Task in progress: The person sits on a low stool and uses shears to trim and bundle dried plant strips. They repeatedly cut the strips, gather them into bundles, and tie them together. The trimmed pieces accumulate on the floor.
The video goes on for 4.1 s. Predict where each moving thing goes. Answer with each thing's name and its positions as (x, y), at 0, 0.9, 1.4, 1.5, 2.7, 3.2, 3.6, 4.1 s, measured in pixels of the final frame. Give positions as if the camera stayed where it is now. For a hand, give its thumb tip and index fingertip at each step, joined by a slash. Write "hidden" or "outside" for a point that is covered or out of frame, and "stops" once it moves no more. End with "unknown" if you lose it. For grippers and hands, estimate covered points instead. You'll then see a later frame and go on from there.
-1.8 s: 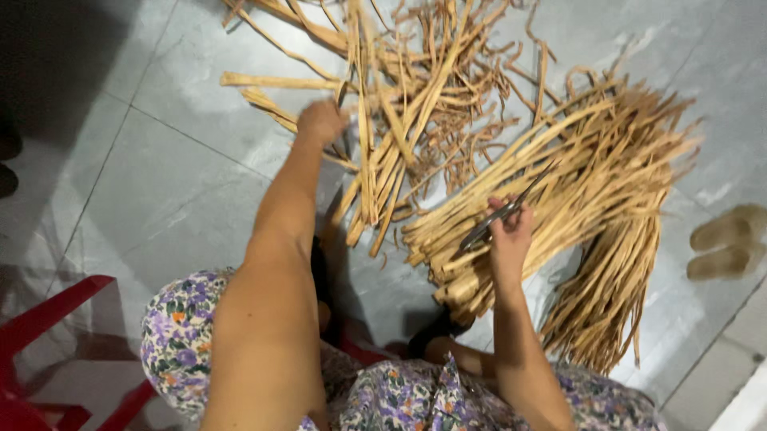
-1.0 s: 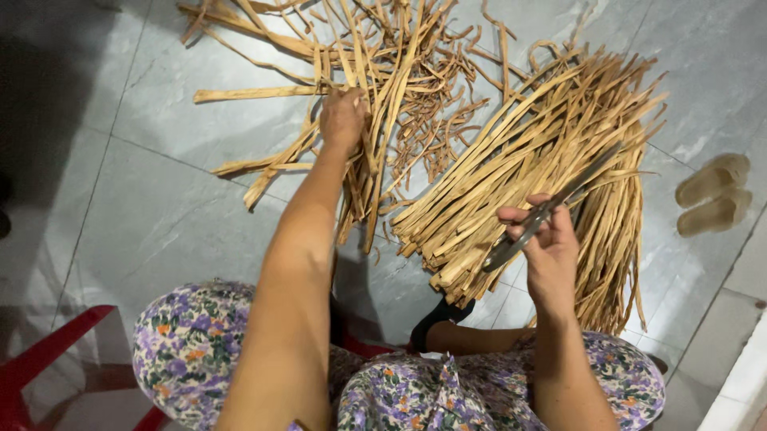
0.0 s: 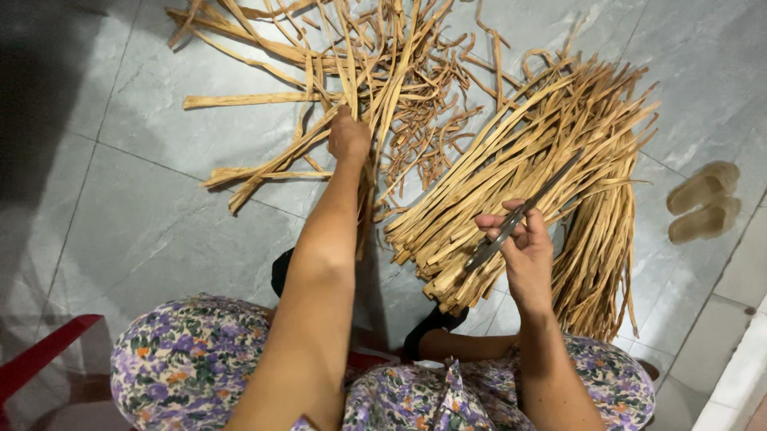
dark metal shears: (518, 215) (511, 217) (507, 204) (509, 206) (492, 206) (482, 255) (480, 311) (483, 242)
bunch of dried plant strips: (338, 114) (293, 121) (314, 103) (338, 141) (346, 108) (388, 141) (419, 210) (454, 217)
left hand: (361, 121)/(350, 113) (278, 164)/(264, 154) (327, 146)/(310, 145) (348, 186)/(324, 178) (363, 108)/(372, 99) (414, 155)/(424, 157) (442, 200)/(451, 204) (462, 300)/(433, 238)
right hand: (491, 230)/(505, 207) (490, 225)/(504, 203) (481, 219)/(494, 197) (481, 220)/(495, 197) (474, 210)/(491, 189) (469, 254)/(488, 217) (436, 303)/(473, 278) (442, 251)/(460, 222)

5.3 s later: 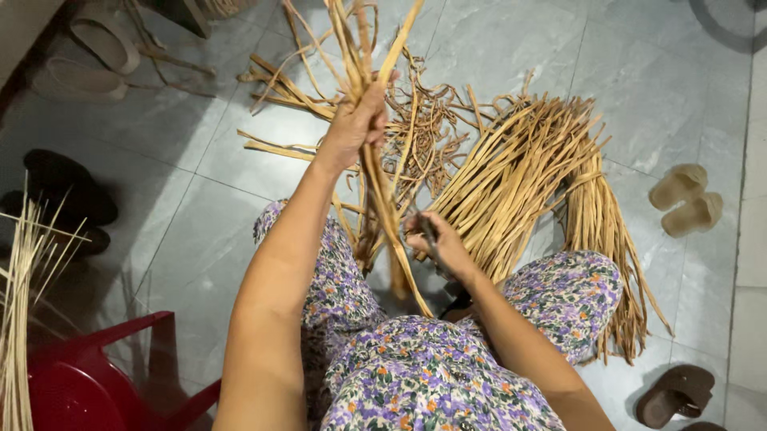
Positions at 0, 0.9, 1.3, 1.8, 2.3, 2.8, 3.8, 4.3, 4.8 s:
dark metal shears: (429, 233) (429, 135) (454, 119) (462, 119) (521, 97) (474, 150) (499, 87) (515, 97) (463, 123)
bunch of dried plant strips: (366, 126) (360, 129) (362, 130) (362, 139) (364, 144) (356, 148) (355, 158) (337, 144) (334, 144)
left hand: (379, 90)/(397, 82) (372, 110)/(386, 130) (376, 116)/(391, 116) (387, 131)/(398, 121) (381, 146)/(372, 151) (378, 144)/(367, 149) (372, 168)/(373, 149) (356, 131)/(368, 123) (353, 129)/(368, 122)
right hand: (406, 238)/(411, 222) (410, 159)/(425, 142) (429, 136)/(443, 119) (440, 135)/(450, 124) (501, 100)/(501, 93) (446, 156)/(460, 138) (476, 89)/(482, 98) (498, 85)/(490, 96) (451, 123)/(448, 130)

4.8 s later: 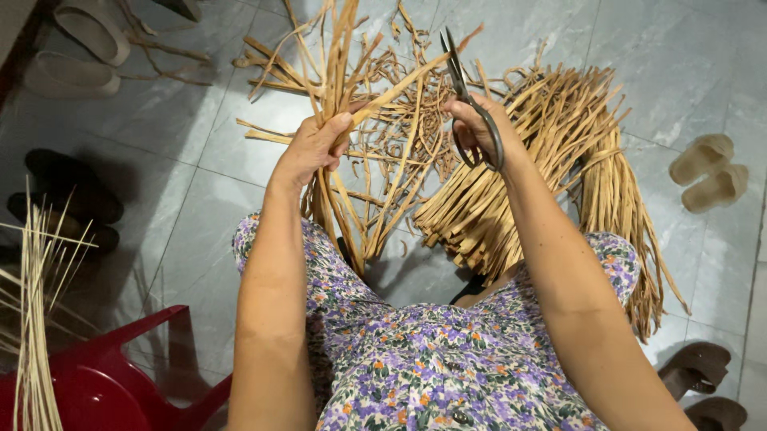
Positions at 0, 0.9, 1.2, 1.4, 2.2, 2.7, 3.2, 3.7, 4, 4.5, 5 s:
dark metal shears: (465, 102) (405, 185) (488, 149) (556, 141) (695, 149) (652, 139) (619, 137) (618, 138) (607, 130) (609, 125) (487, 119)
bunch of dried plant strips: (330, 132) (376, 159) (463, 155) (527, 154) (524, 192) hidden hidden hidden hidden hidden hidden
bunch of long dried plant strips: hidden hidden hidden hidden hidden (402, 165) (393, 162) (344, 160) (361, 183) (366, 159) (349, 125)
left hand: (349, 114)/(364, 106) (349, 102)/(378, 107) (465, 220)/(433, 137) (530, 223)/(486, 156) (521, 249)/(495, 218) (400, 202)/(388, 188) (388, 188)/(382, 186) (352, 164)/(349, 162) (357, 212)/(354, 198) (373, 154)/(371, 156) (346, 104)/(350, 98)
right hand: (452, 102)/(450, 110) (375, 205)/(382, 185) (450, 147)/(452, 145) (525, 130)/(538, 121) (713, 145)/(692, 143) (672, 147)/(657, 144) (633, 138)/(622, 138) (636, 138)/(623, 137) (622, 130)/(609, 132) (608, 121)/(601, 125) (466, 127)/(473, 117)

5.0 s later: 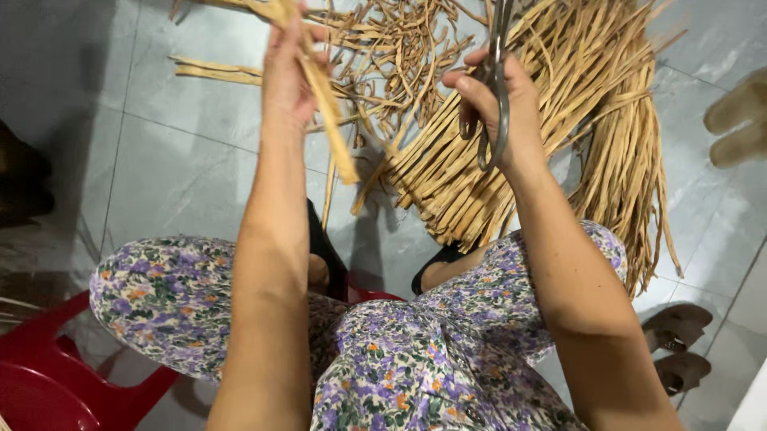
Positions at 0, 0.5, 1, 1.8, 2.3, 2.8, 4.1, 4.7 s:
dark metal shears: (494, 69) (487, 103) (494, 106) (547, 91) (538, 88) (539, 91) (532, 96) (551, 100)
bunch of long dried plant strips: (302, 54) (324, 118) (369, 97) (361, 87) (373, 97) (321, 130) (397, 84) (291, 64)
left hand: (294, 22)/(302, 10) (314, 96)/(324, 98) (397, 106)/(398, 96) (381, 113)/(374, 109) (360, 148)/(348, 135) (342, 191)/(328, 190) (407, 140)/(401, 131) (274, 108)/(270, 90)
right hand: (461, 80)/(474, 62) (454, 112)/(467, 98) (466, 106)/(480, 96) (525, 87)/(527, 82) (517, 88)/(519, 81) (515, 93)/(519, 85) (506, 101)/(510, 95) (530, 108)/(532, 102)

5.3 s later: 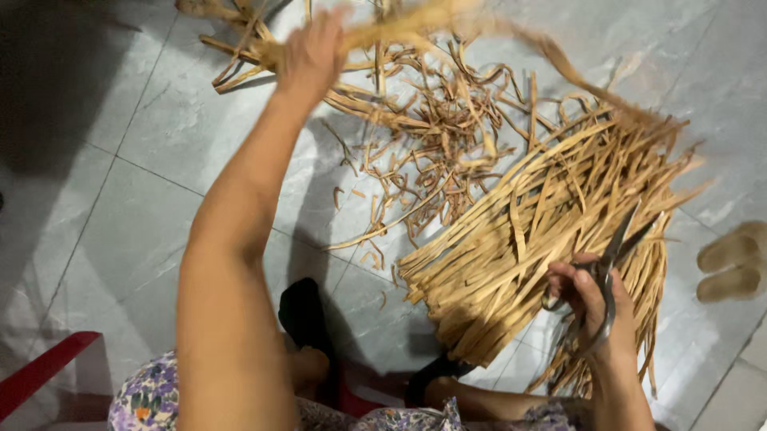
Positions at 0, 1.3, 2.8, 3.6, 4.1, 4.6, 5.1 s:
dark metal shears: (602, 269) (581, 272) (380, 156) (410, 166) (417, 195) (394, 165) (459, 229)
bunch of long dried plant strips: (378, 30) (255, 27) (325, 133) (331, 112) (348, 114) (366, 115) (383, 117)
left hand: (334, 51)/(335, 34) (272, 18)/(275, 2) (338, 140)/(355, 129) (358, 142)/(366, 139) unknown
right hand: (583, 271)/(581, 258) (562, 276)/(562, 264) (347, 177)/(357, 156) (401, 162)/(389, 151) (398, 196)/(407, 193) (381, 178)/(399, 162) (440, 250)/(441, 223)

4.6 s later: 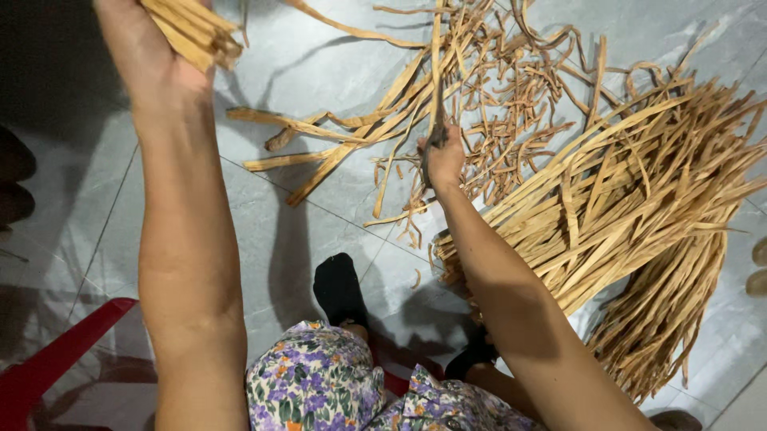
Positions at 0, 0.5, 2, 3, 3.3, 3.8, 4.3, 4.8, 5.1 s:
dark metal shears: (437, 126) (526, 179) (425, 197) (418, 179) (385, 191) (431, 217) (454, 189) (517, 109) (539, 29)
bunch of long dried plant strips: (439, 58) (457, 61) (309, 81) (257, 82) (342, 116) (238, 69) (198, 71) (278, 80) (274, 72)
right hand: (423, 138)/(442, 123) (506, 199)/(506, 173) (409, 201)/(414, 196) (399, 186)/(411, 174) (373, 205)/(382, 187) (414, 219)/(422, 210) (436, 192)/(446, 184) (512, 104)/(515, 102) (524, 33)/(551, 11)

